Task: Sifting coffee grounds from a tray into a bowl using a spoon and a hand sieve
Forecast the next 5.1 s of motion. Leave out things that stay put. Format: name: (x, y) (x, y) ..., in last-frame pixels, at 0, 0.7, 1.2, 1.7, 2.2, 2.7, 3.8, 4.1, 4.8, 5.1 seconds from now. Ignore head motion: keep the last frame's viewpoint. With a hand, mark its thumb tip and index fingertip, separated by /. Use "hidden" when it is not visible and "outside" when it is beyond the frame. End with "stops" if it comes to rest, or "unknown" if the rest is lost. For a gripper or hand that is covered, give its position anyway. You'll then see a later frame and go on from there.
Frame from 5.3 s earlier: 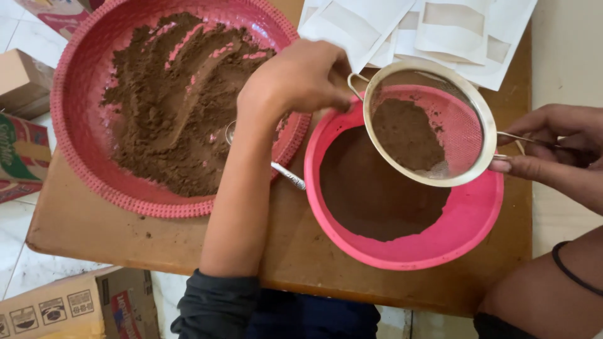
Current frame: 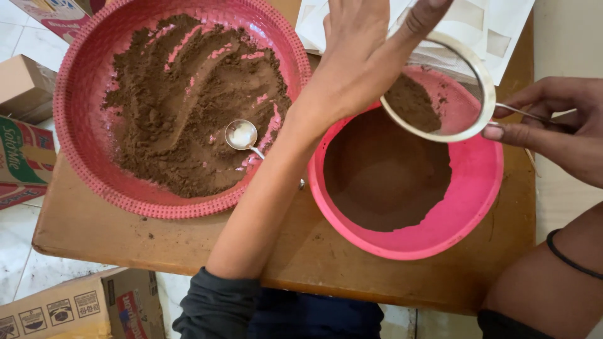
metal hand sieve: (436, 87) (443, 85) (458, 87) (466, 95) (477, 92) (469, 104) (473, 108) (477, 118) (471, 110) (464, 112)
left hand: outside (453, 14)/outside (464, 27)/outside (467, 39)/outside (478, 53)/(461, 2) (474, 55)/(447, 4) (484, 57)/outside (492, 61)/outside (494, 46)/outside outside
right hand: (488, 131)/(497, 111) (494, 129)/(502, 114) (507, 133)/(517, 114) (518, 142)/(529, 124) (530, 141)/(545, 122) (523, 149)/(533, 130) (536, 155)/(542, 138) (542, 167)/(547, 147) (534, 160)/(542, 138) (529, 162)/(533, 140)

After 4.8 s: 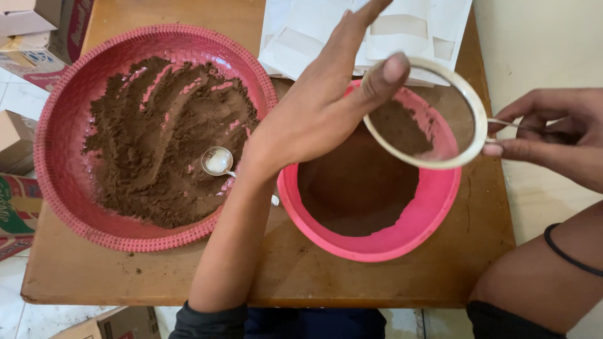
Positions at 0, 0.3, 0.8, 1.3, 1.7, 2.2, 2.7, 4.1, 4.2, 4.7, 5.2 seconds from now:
metal hand sieve: (424, 112) (418, 115) (421, 124) (424, 118) (423, 108) (417, 112) (414, 112) (422, 118) (422, 123) (421, 108) (417, 106)
left hand: (396, 64)/outside (374, 20)/outside (362, 17)/outside (363, 22)/(354, 0) (365, 24)/(357, 5) (358, 17)/outside (355, 17)/outside (364, 27)/(357, 21) (362, 27)/(360, 17) (355, 24)/(349, 19) (359, 27)/(359, 5)
right hand: (486, 150)/(490, 129) (482, 153)/(483, 132) (486, 157)/(486, 137) (491, 156)/(487, 135) (484, 147)/(489, 127) (481, 150)/(485, 129) (478, 150)/(480, 127) (488, 159)/(487, 134) (490, 162)/(487, 138) (484, 149)/(488, 123) (478, 145)/(484, 123)

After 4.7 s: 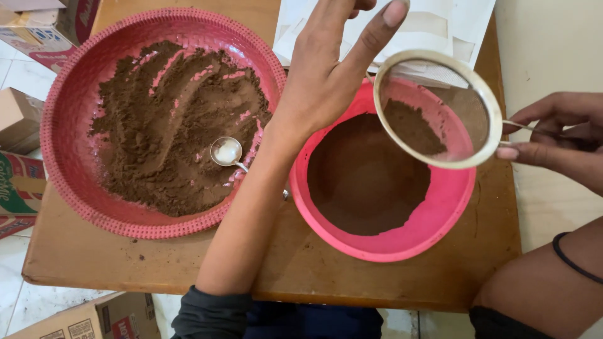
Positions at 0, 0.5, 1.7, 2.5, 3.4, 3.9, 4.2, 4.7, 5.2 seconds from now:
metal hand sieve: (438, 109) (435, 106) (431, 109) (414, 99) (440, 116) (445, 118) (448, 117) (452, 131) (472, 127)
left hand: (391, 14)/(380, 10) (393, 18)/outside (396, 22)/(385, 2) (375, 17)/(368, 5) (392, 27)/(383, 12) (407, 41)/(396, 22) (416, 47)/(404, 25) (427, 49)/(414, 26) (435, 70)/(420, 36)
right hand: (501, 155)/(507, 128) (496, 150)/(503, 128) (490, 148)/(496, 131) (474, 141)/(480, 121) (503, 158)/(504, 134) (508, 160)/(510, 138) (511, 159)/(516, 136) (521, 172)/(517, 148) (536, 172)/(539, 145)

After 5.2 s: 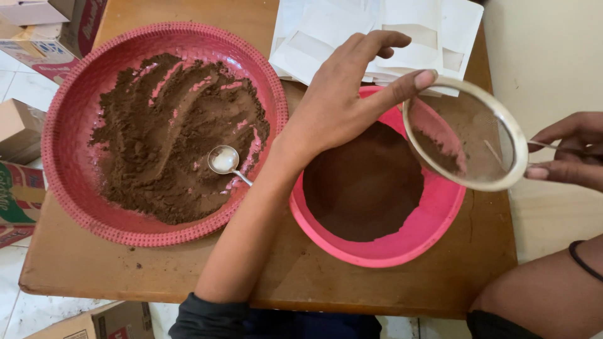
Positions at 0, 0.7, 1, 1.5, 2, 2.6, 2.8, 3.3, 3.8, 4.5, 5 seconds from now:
metal hand sieve: (464, 134) (474, 122) (474, 126) (472, 122) (441, 125) (410, 126) (409, 125) (406, 126) (405, 138) (403, 138) (407, 127)
left hand: (422, 80)/(409, 48) (421, 97)/(404, 55) (413, 95)/(399, 51) (412, 93)/(397, 47) (400, 80)/(381, 30) (383, 29)/(372, 20) (360, 21)/(363, 16) (358, 22)/(357, 19) (367, 25)/(359, 29) (367, 22)/(363, 24) (367, 24)/(361, 22)
right hand: (528, 177)/(529, 150) (535, 168)/(540, 142) (536, 172)/(538, 145) (529, 167)/(536, 145) (506, 170)/(504, 145) (471, 162)/(473, 141) (471, 162)/(474, 142) (469, 162)/(472, 142) (472, 174)/(471, 147) (473, 175)/(469, 146) (474, 165)/(469, 137)

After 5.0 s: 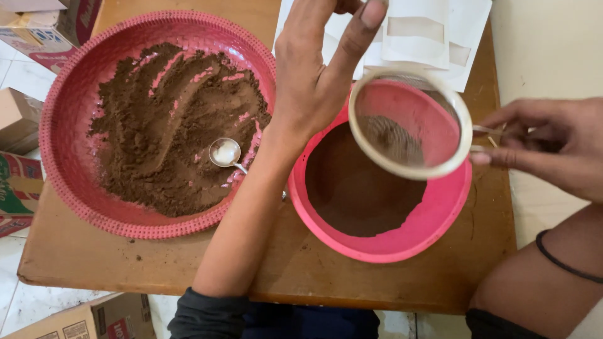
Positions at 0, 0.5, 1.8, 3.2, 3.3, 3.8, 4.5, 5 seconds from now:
metal hand sieve: (410, 122) (409, 117) (400, 140) (436, 124) (425, 123) (311, 116) (200, 93) (191, 90)
pink plastic bowl: (380, 169) (380, 169) (380, 169) (422, 165) stops
left hand: (374, 12)/(367, 11) (374, 10)/(366, 11) (395, 15)/(383, 23) (357, 98)/(353, 97) (343, 91)/(348, 67) (168, 15)/outside (76, 6)/outside (51, 4)/(60, 9)
right hand: (477, 161)/(473, 133) (475, 160)/(474, 130) (468, 171)/(468, 151) (503, 160)/(503, 141) (492, 163)/(490, 147) (367, 173)/(389, 167) (253, 142)/(270, 117) (245, 144)/(259, 123)

